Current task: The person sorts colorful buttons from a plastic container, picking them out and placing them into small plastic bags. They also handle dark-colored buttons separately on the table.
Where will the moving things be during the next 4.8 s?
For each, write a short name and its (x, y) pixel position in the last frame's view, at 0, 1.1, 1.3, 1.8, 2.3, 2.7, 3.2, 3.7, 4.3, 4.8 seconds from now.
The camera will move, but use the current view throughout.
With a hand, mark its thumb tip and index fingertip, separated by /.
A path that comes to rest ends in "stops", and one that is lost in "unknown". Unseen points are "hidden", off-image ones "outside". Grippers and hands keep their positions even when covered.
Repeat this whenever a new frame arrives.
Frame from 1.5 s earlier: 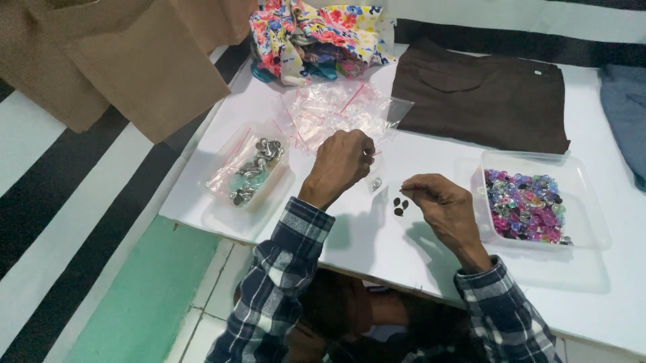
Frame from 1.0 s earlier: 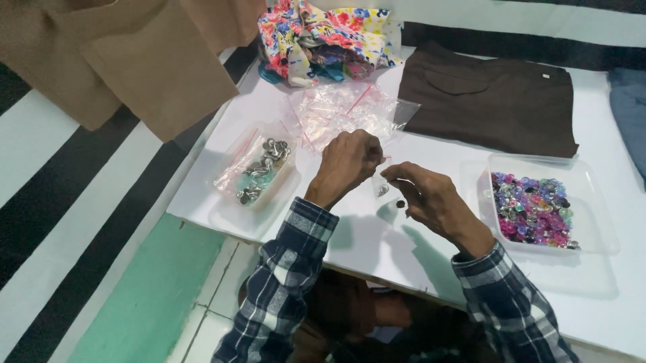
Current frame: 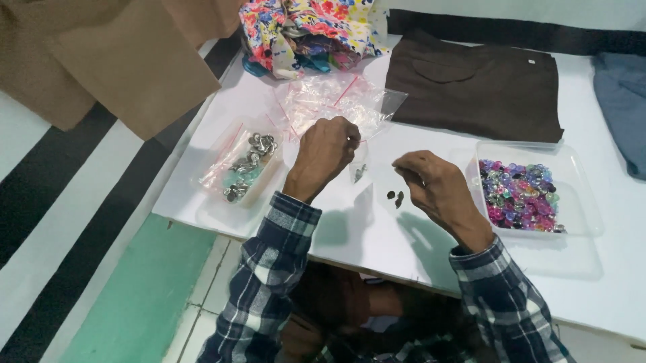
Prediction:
small clear zip bag: (358, 165) (368, 181) (366, 175) (367, 179) (371, 187) (363, 177) (363, 180) (367, 183) (382, 192) (387, 200)
left hand: (349, 148)/(357, 144) (361, 159)/(371, 154) (355, 152)/(365, 148) (360, 157)/(366, 155) (366, 162)/(372, 161) (359, 151)/(363, 155) (359, 154)/(364, 156) (365, 156)/(371, 158) (381, 173)/(383, 169) (384, 181)/(387, 182)
right hand: (400, 171)/(392, 165) (377, 163)/(373, 159) (384, 157)/(376, 152) (403, 197)/(398, 188) (381, 173)/(379, 172) (387, 169)/(381, 163) (394, 188)/(391, 179) (386, 165)/(375, 163) (384, 179)/(381, 169) (394, 182)/(394, 178)

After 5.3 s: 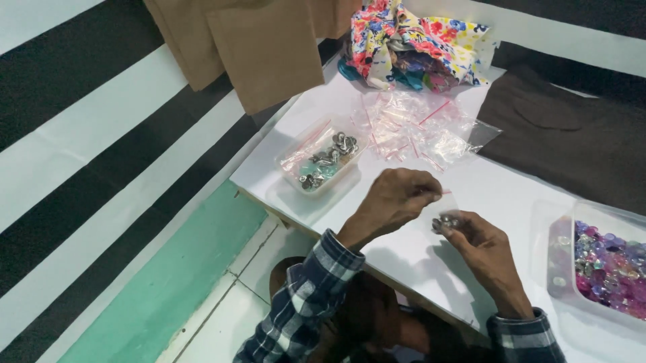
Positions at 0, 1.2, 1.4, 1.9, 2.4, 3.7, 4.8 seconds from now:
small clear zip bag: (442, 214) (345, 146) (348, 145) hidden hidden hidden hidden
left hand: (436, 194)/(443, 192) (341, 151)/(348, 139) (339, 154)/(350, 143) (413, 161)/(416, 153) (582, 256)/(604, 259) (577, 253)/(576, 263) (569, 259)/(583, 266)
right hand: (445, 231)/(445, 214) (347, 175)/(341, 156) (348, 176)/(343, 157) (447, 199)/(452, 185) outside/(632, 266) outside/(641, 241) (626, 289)/(623, 284)

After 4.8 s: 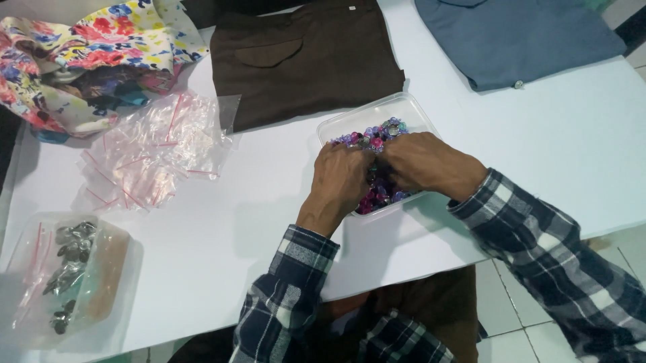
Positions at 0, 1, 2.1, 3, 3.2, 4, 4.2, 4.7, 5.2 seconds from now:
left hand: (358, 172)/(371, 169) (358, 164)/(374, 153) (380, 157)/(395, 140) (372, 146)/(377, 135) (372, 146)/(377, 135) (372, 143)/(376, 130) (373, 144)/(379, 131) (370, 145)/(375, 134) (376, 138)/(378, 122)
right hand: (399, 170)/(398, 166) (406, 159)/(402, 156) (394, 149)/(386, 148) (400, 138)/(394, 134) (399, 147)/(387, 146) (401, 134)/(392, 132) (401, 131)/(391, 132) (401, 146)/(397, 138) (387, 141)/(379, 137)

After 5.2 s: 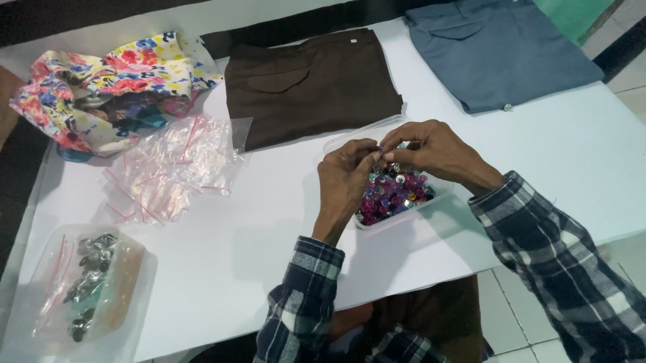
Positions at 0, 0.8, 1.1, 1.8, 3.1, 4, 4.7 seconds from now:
dark round button: (380, 154) (319, 195) (290, 231) hidden (285, 226) stops
left hand: (378, 155)/(379, 140) (323, 203)/(319, 189) (288, 234)/(286, 227) (300, 200)/(298, 194) (385, 159)/(394, 152) (373, 159)/(385, 155) (397, 142)/(395, 136)
right hand: (388, 157)/(380, 153) (323, 201)/(312, 194) (301, 233)/(292, 231) (404, 160)/(399, 159) (420, 149)/(412, 140) (405, 150)/(409, 150) (406, 140)/(398, 135)

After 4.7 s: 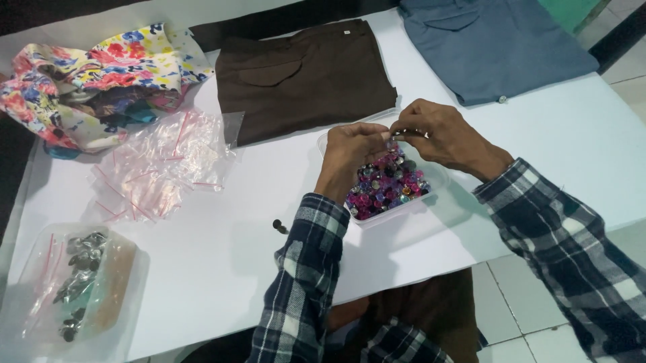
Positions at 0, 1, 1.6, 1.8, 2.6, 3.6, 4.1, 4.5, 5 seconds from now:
dark round button: (387, 135) hidden hidden (269, 231) stops
dark round button: (396, 134) (286, 228) stops
left hand: (390, 137)/(388, 131) (277, 229)/(283, 225) (270, 227)/(266, 214) (344, 188)/(350, 180) (371, 175)/(385, 163) (365, 164)/(381, 149) stops
right hand: (399, 135)/(391, 130) (294, 231)/(286, 225) (375, 195)/(349, 187) (419, 174)/(406, 173) (412, 150)/(398, 150) (404, 160)/(404, 164) (399, 138)/(393, 140) (405, 146)/(402, 147) (404, 145)/(397, 147)

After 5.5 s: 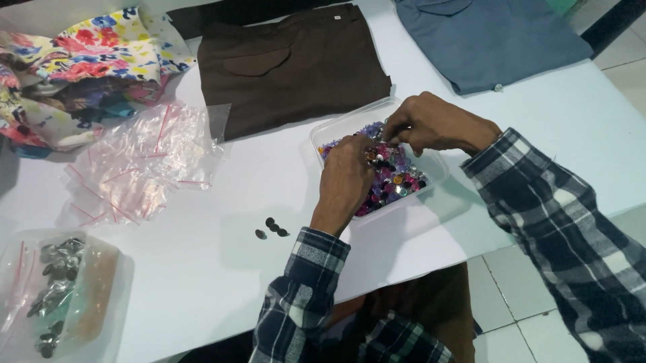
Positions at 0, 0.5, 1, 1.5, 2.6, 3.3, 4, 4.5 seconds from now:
dark round button: hidden (378, 144) (349, 142) (281, 237) (278, 223) stops
left hand: (358, 163)/(373, 145) (371, 154)/(376, 141) (342, 151)/(346, 134) (255, 251)/(247, 222) (367, 170)/(381, 167) (355, 180)/(367, 170) stops
right hand: (397, 137)/(385, 141) (390, 145)/(379, 146) (355, 148)/(345, 143) (284, 240)/(272, 236) (404, 178)/(397, 179) (399, 155)/(388, 155) (395, 148)/(382, 147) (397, 156)/(385, 149)

